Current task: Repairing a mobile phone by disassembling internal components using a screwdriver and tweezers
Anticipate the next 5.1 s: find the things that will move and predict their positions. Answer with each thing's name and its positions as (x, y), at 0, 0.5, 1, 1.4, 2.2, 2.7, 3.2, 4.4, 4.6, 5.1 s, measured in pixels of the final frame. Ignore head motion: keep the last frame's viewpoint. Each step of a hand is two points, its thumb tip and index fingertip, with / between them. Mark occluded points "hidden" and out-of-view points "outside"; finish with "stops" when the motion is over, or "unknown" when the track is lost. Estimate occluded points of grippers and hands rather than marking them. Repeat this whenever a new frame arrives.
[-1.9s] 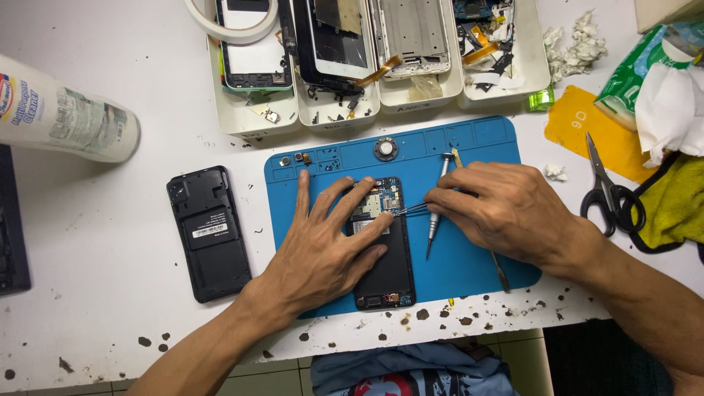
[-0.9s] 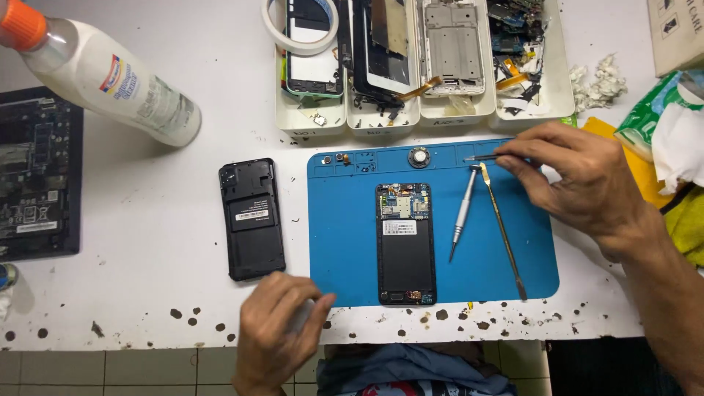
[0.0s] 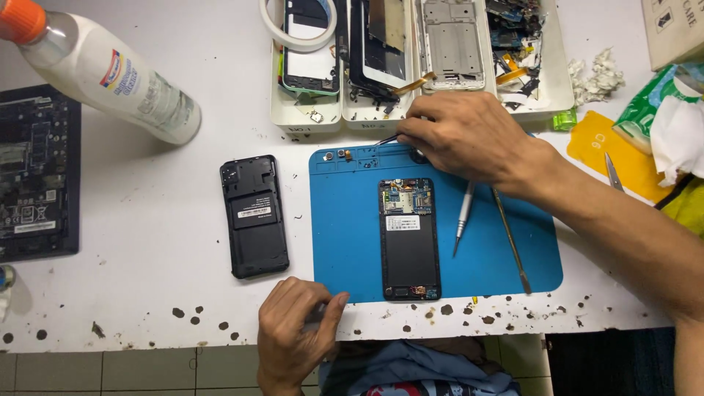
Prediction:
black tweezers: (418, 134) (411, 140) (509, 157) (567, 233) (424, 314) (356, 266) (356, 254) (364, 244) stops
silver precision screwdriver: (464, 209) (464, 209) (464, 209) (464, 209) (464, 209) (467, 207) (486, 152) (475, 154) stops
left hand: (346, 292)/(330, 308) (347, 293)/(330, 308) (348, 300)/(335, 280) (355, 294)/(347, 272) (413, 302)/(408, 309) (355, 244)/(342, 255) (362, 226)/(333, 235) (399, 211)/(399, 182) (398, 213)/(396, 186) (380, 183)/(393, 168)
right hand: (404, 136)/(404, 128) (397, 138)/(393, 129) (479, 177)/(482, 144) (541, 240)/(537, 195) (419, 333)/(426, 296) (453, 227)/(456, 213) (478, 180)/(489, 119) (461, 163)/(466, 150) (461, 164)/(466, 151) (463, 169)/(462, 153)

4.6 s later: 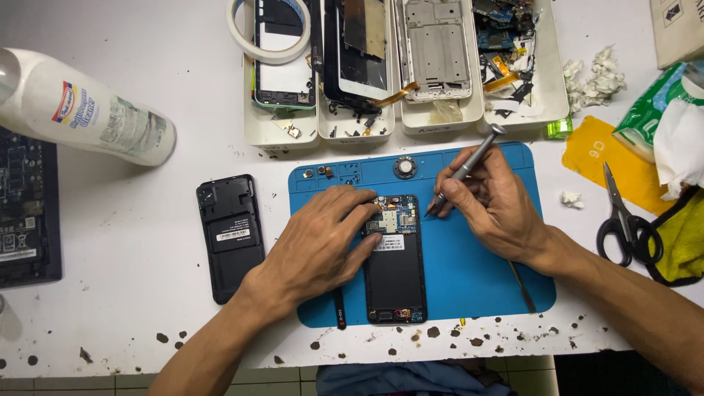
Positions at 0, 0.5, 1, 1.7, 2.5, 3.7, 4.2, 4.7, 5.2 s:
opened black phone with exposed circuit board: (394, 259) (394, 259) (394, 259) (394, 259) (394, 259) (376, 256) (362, 246) stops
black tweezers: (338, 288) (338, 288) (338, 288) (338, 277) (478, 338) (547, 166) (524, 206) (480, 237) (473, 244)
silver precision screwdriver: (463, 171) (466, 174) (460, 219) (455, 225) stops
left hand: (380, 237)/(377, 209) (358, 209)/(372, 193) (337, 227)/(324, 197) (331, 230)/(335, 212) (402, 294)/(401, 295) (393, 291)/(365, 216) (351, 277)/(383, 221) (369, 273)/(388, 231) (368, 272)/(388, 232)
right hand: (446, 185)/(452, 170) (448, 190)/(448, 172) (457, 241)/(447, 183) (446, 254)/(444, 208) (458, 348)/(440, 322) (500, 177)/(489, 173) (457, 216)/(451, 203) (436, 254)/(432, 237) (431, 257)/(425, 241)

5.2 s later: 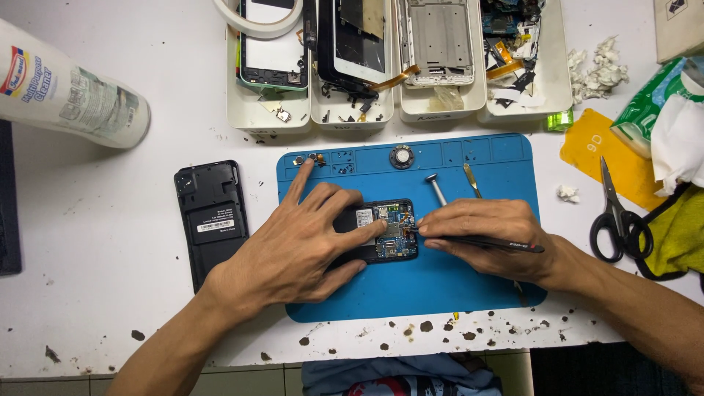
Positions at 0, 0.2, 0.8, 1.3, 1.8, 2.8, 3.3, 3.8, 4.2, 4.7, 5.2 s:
black tweezers: (475, 239) (474, 239) (473, 238) (472, 219) (481, 247) (476, 252) stops
right hand: (428, 251)/(423, 234) (428, 249)/(423, 234) (429, 249)/(423, 234) (427, 237)/(422, 218) (437, 248)/(426, 237) (451, 251)/(428, 236) (448, 248)/(425, 234) (448, 243)/(426, 232) (451, 249)/(430, 236) stops

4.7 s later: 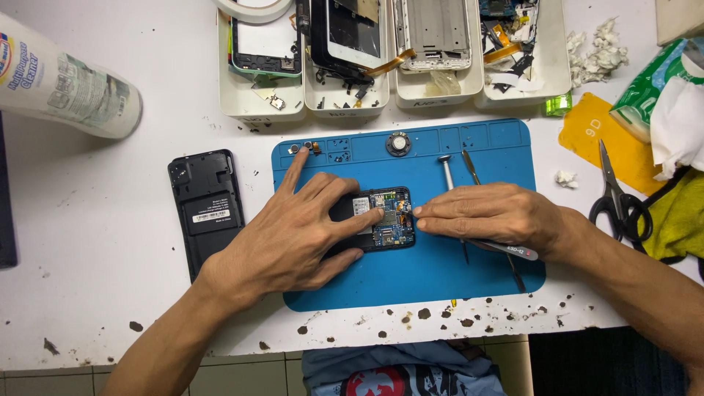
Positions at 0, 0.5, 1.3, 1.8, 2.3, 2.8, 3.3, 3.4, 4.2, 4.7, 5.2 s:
opened black phone with exposed circuit board: (353, 222) (353, 222) (353, 222) (353, 222) (353, 222) (353, 222) (353, 222) (353, 222) (359, 239) (371, 265) (371, 268)
black tweezers: (473, 238) (471, 236) (477, 226) (476, 211) (485, 189) (512, 189) (521, 178) (519, 176) (517, 167) (515, 160) (510, 174)
left hand: (359, 253)/(379, 212) (359, 255)/(380, 212) (359, 255)/(380, 212) (359, 256)/(381, 213) (359, 257)/(381, 213) (362, 257)/(382, 213) (361, 255)/(378, 200) (359, 259)/(376, 198) (360, 237)/(372, 192) (358, 256)/(361, 196) (367, 249)/(357, 195)
right hand: (444, 235)/(423, 222) (449, 235)/(423, 222) (444, 224)/(428, 211) (430, 207)/(426, 191) (438, 195)/(432, 174) (460, 213)/(461, 193) (476, 202)/(469, 189) (473, 203)/(473, 190) (472, 183)/(470, 188) (469, 176)/(468, 181) (457, 189)/(454, 188)

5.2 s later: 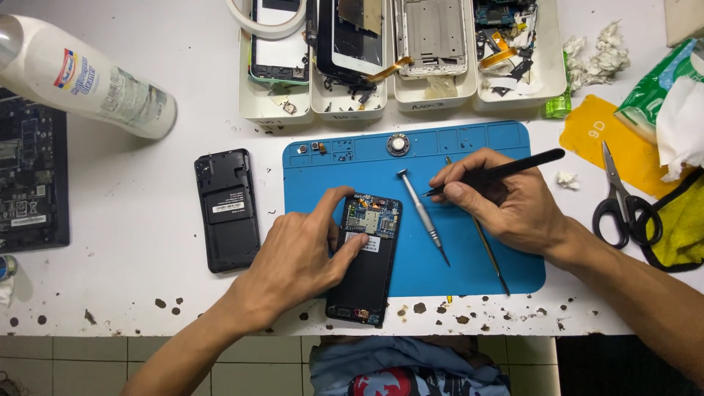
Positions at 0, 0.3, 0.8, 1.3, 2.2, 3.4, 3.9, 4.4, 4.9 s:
black tweezers: (495, 173) (476, 197) (439, 220) (443, 214) (434, 224) (440, 212) (438, 205) (437, 200) (439, 199)
left hand: (361, 241)/(355, 192) (359, 235)/(347, 202) stops
right hand: (444, 186)/(443, 185) (436, 200)/(423, 196) (406, 223)/(386, 210) (407, 217)/(394, 207) (405, 227)/(391, 224) (404, 216)/(390, 208) (405, 212)/(391, 206) (404, 207)/(391, 203) (406, 206)/(392, 200)

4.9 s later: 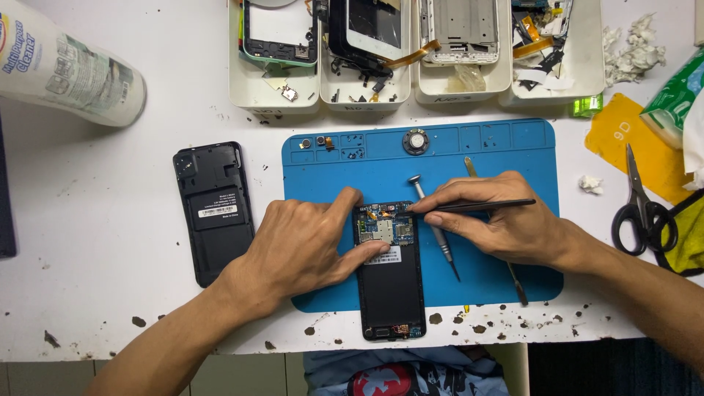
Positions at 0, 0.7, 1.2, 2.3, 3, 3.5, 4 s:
black tweezers: (470, 207) (469, 211) (468, 208) (479, 216) (470, 232) (498, 193) (489, 198)
left hand: (380, 244)/(356, 204) (380, 243)/(356, 203) (381, 244)/(357, 203) (380, 244)/(356, 204) (381, 245)/(355, 205) (386, 246)/(351, 212) (442, 324)/(456, 274)
right hand: (431, 214)/(415, 207) (429, 218)/(413, 209) (431, 213)/(416, 209) (437, 221)/(425, 213) (432, 231)/(416, 231) (456, 209)/(444, 198) (450, 225)/(456, 208)

